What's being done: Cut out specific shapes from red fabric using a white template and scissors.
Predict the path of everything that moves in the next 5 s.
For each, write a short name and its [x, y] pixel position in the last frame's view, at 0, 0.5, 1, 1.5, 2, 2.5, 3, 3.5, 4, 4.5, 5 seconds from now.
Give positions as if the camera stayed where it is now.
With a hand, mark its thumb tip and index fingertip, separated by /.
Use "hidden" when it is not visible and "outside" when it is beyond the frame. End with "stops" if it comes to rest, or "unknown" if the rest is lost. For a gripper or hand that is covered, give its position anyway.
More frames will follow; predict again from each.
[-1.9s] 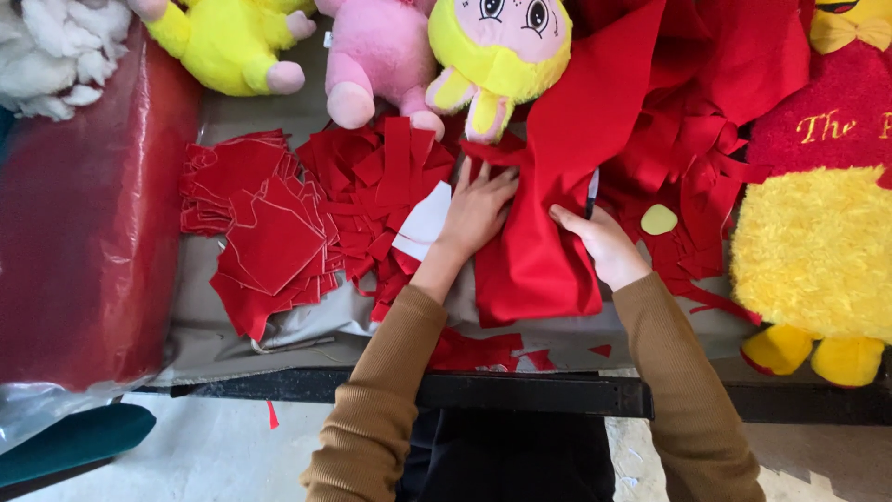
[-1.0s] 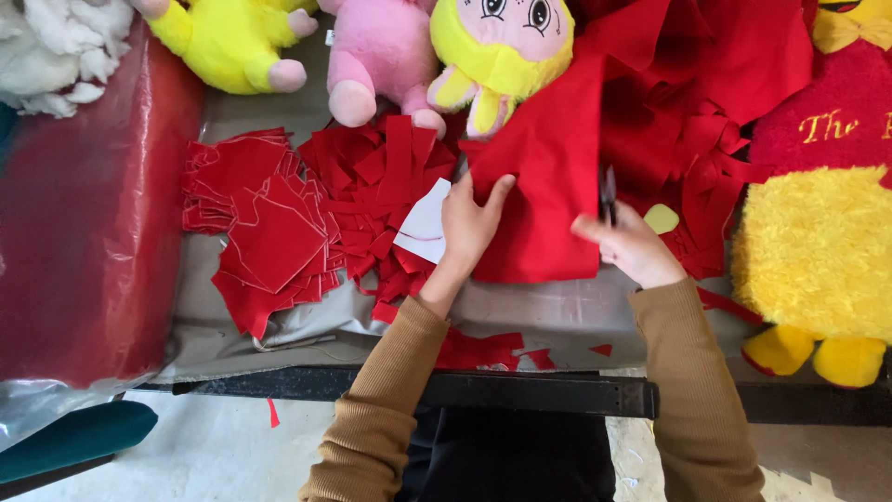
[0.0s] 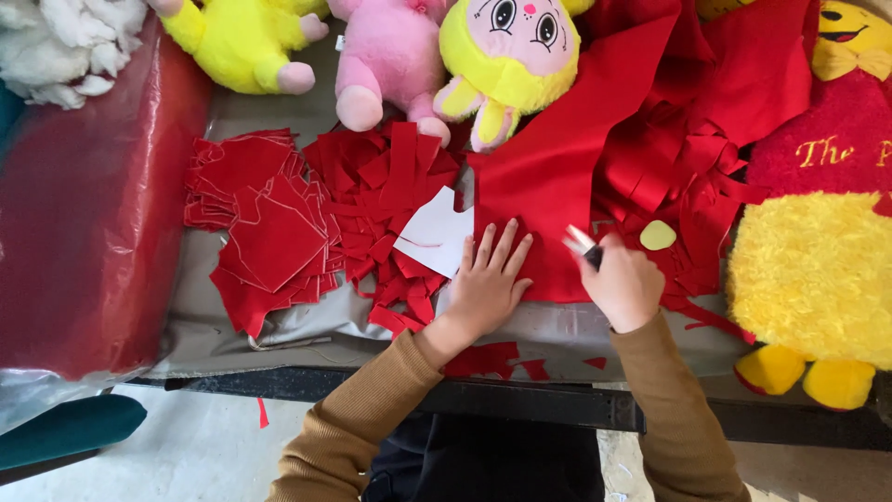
long red fabric piece: [552, 165] [559, 162] [559, 153] [531, 173] stops
black-handled thread scissors: [590, 251] [589, 202] [617, 226] [618, 224] [556, 244] stops
white vest-shaped template: [436, 233] [436, 233] [436, 233] [444, 230] [408, 195] [522, 263] stops
yellow tailor's chalk: [658, 236] [658, 236] [658, 236] [658, 236] [658, 236] [663, 235] [563, 278] [559, 282] stops
left hand: [531, 279]/[530, 236] [527, 284]/[556, 251] [564, 275]/[571, 226] [453, 238]/[410, 182] [385, 185]/[384, 182] [509, 260]/[492, 210] [524, 281]/[544, 250] [521, 289]/[540, 269] stops
right hand: [578, 261]/[602, 260] [573, 200]/[567, 186] [605, 206]/[588, 191] [621, 211]/[619, 198] [595, 223]/[604, 233] [650, 232]/[669, 232] [561, 265]/[558, 271] [552, 280]/[549, 280] [550, 268]/[549, 266] [538, 290]/[549, 270] [538, 287]/[548, 267]

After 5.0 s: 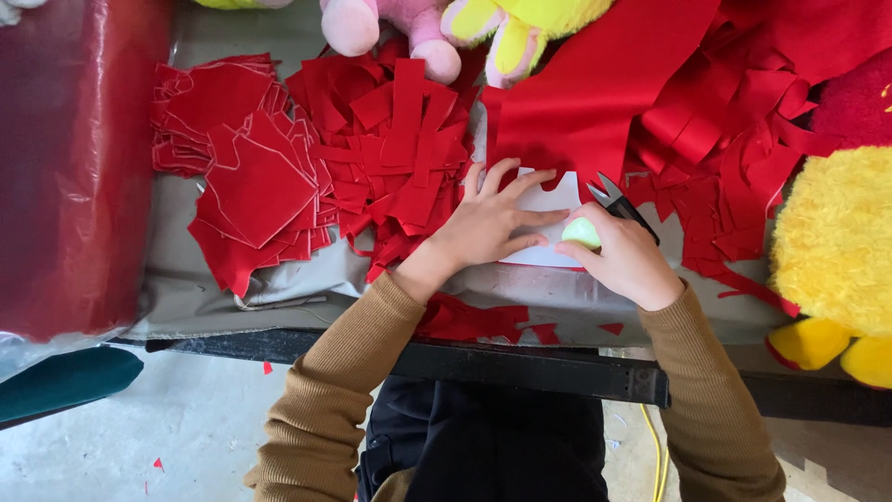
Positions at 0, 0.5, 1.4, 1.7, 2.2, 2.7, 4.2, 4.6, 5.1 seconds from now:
yellow tailor's chalk: [581, 234] [583, 232] [609, 212] [606, 222] [600, 256] [616, 215] [620, 248] [617, 214] [612, 216]
left hand: [547, 243]/[562, 218] [550, 243]/[563, 232] [575, 251]/[580, 215] [574, 252]/[578, 218] [574, 251]/[577, 218] [578, 254]/[580, 218] [580, 257]/[575, 219] [581, 257]/[585, 210] [581, 256]/[583, 215]
right hand: [560, 244]/[572, 222] [584, 235]/[580, 230] [600, 217]/[610, 200] [597, 228]/[607, 214] [591, 263]/[595, 253] [615, 219]/[618, 198] [608, 259]/[638, 262] [612, 222]/[620, 197] [610, 215]/[617, 208]

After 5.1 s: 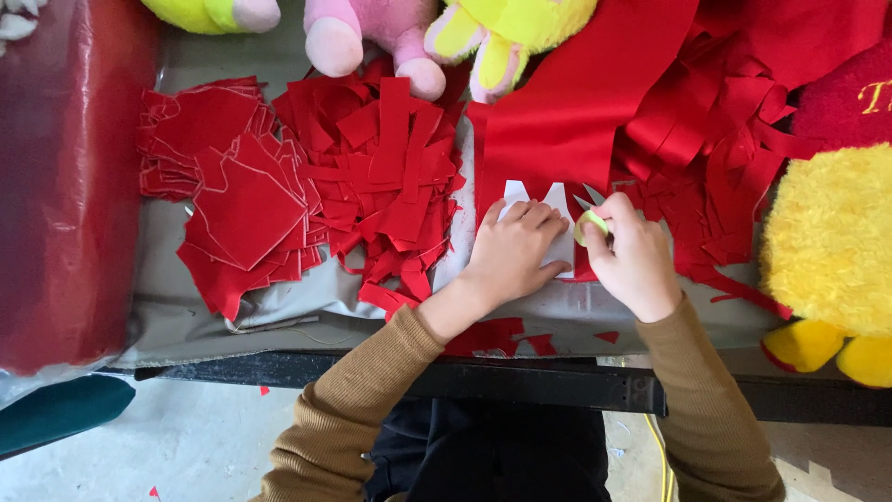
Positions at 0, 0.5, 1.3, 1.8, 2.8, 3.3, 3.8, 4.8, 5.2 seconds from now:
yellow tailor's chalk: [592, 226] [589, 218] [589, 226] [583, 205] [577, 169] [554, 175] [571, 172] [513, 169] [542, 170]
right hand: [591, 225]/[598, 218] [586, 220]/[595, 215] [589, 229]/[595, 221] [579, 206]/[586, 198] [570, 174]/[582, 168] [550, 175]/[555, 174] [565, 171]/[568, 170] [509, 169]/[518, 173] [536, 176]/[539, 153]

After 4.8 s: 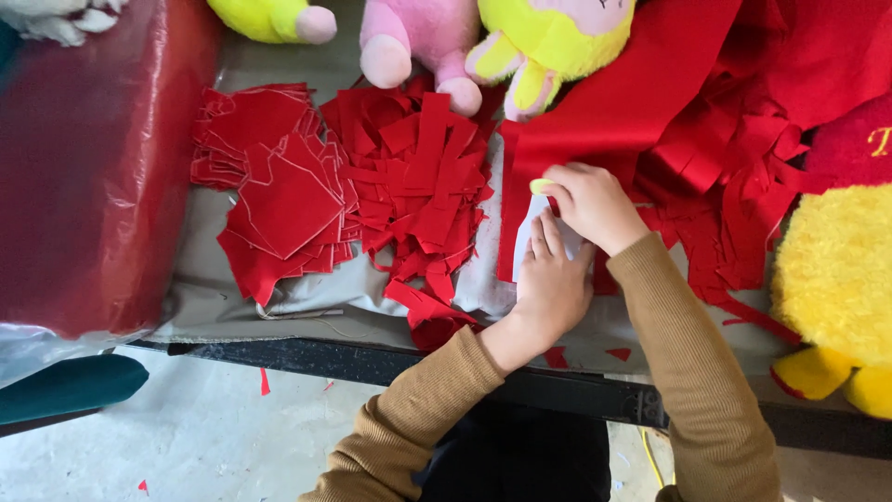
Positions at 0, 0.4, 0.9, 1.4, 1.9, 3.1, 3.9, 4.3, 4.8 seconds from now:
yellow tailor's chalk: [542, 185] [573, 188] [563, 191] [570, 205] [588, 196] [567, 200] [542, 194] [531, 205] hidden
right hand: [539, 185]/[546, 189] [564, 193]/[568, 172] [550, 191]/[553, 184] [567, 211]/[562, 201] [583, 195]/[584, 198] [560, 200]/[561, 202] [536, 202]/[531, 197] [530, 214]/[535, 210] [528, 226]/[526, 225]

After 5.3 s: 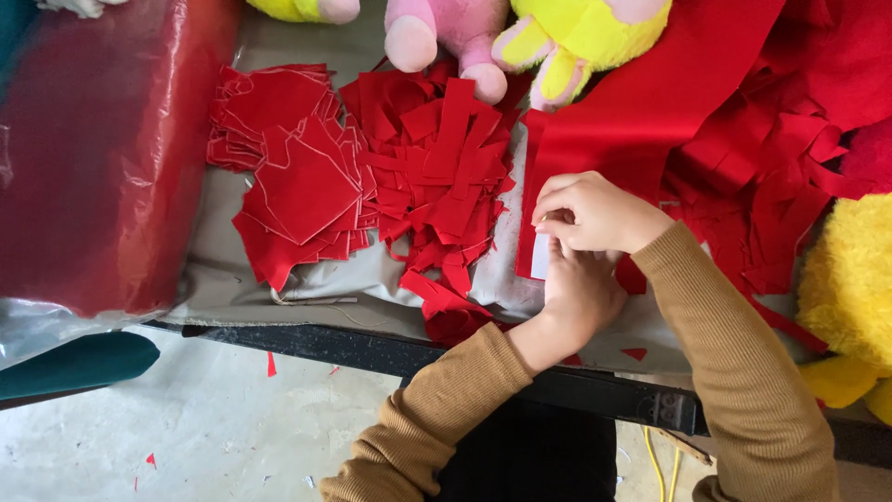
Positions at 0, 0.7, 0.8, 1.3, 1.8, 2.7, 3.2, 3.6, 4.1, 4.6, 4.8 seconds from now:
long red fabric piece: [620, 128] [620, 128] [620, 128] [620, 128] [620, 128] [635, 133] [621, 126] [627, 128] [625, 131] [620, 125] [622, 104]
black-handled thread scissors: [672, 249] [672, 249] [672, 249] [672, 249] [668, 240] [722, 205] [632, 242] [634, 260] [609, 252] [633, 247] [667, 222]
white vest-shaped template: [552, 251] [552, 251] [552, 251] [581, 237] [543, 200] [479, 196] stops
yellow tailor's chalk: hidden hidden [529, 278] [666, 200] [767, 244] stops
left hand: [622, 284]/[615, 241] [604, 275]/[599, 262] [602, 276]/[598, 266] [640, 277]/[596, 243] [558, 232]/[537, 169] [603, 238]/[596, 236] [549, 243]/[583, 225] [577, 210]/[581, 181] [553, 170]/[558, 219] [555, 193]/[546, 202] [578, 204]/[584, 186]
right hand: [540, 225]/[541, 226] [521, 287]/[523, 287] [523, 295]/[526, 298] [678, 186]/[668, 178] [655, 253]/[670, 235] [710, 221]/[723, 205] [600, 241]/[590, 270] [619, 247]/[617, 221] [596, 253]/[598, 253] [619, 247]/[622, 251] [653, 217]/[651, 226]

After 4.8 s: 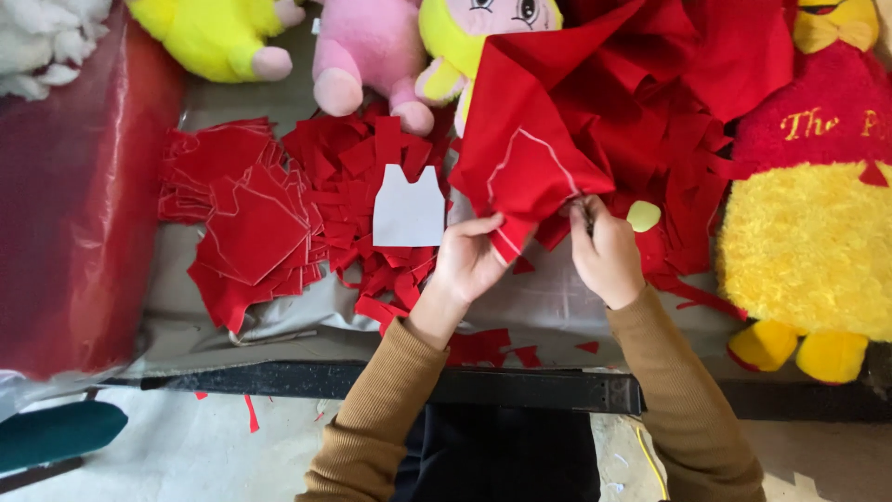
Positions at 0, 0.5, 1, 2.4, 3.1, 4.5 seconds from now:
black-handled thread scissors: [585, 213] [565, 245] [548, 250] [572, 241] [578, 240] [542, 256]
left hand: [505, 208]/[510, 192] [541, 186]/[546, 200] [548, 177]/[538, 183] [549, 197]/[541, 196] [549, 202]/[538, 196] [532, 192]/[526, 185]
right hand: [575, 211]/[576, 220] [565, 247]/[548, 235] [548, 250]/[541, 242] [560, 245]/[569, 213] [558, 239]/[566, 207] [538, 278]/[546, 231]

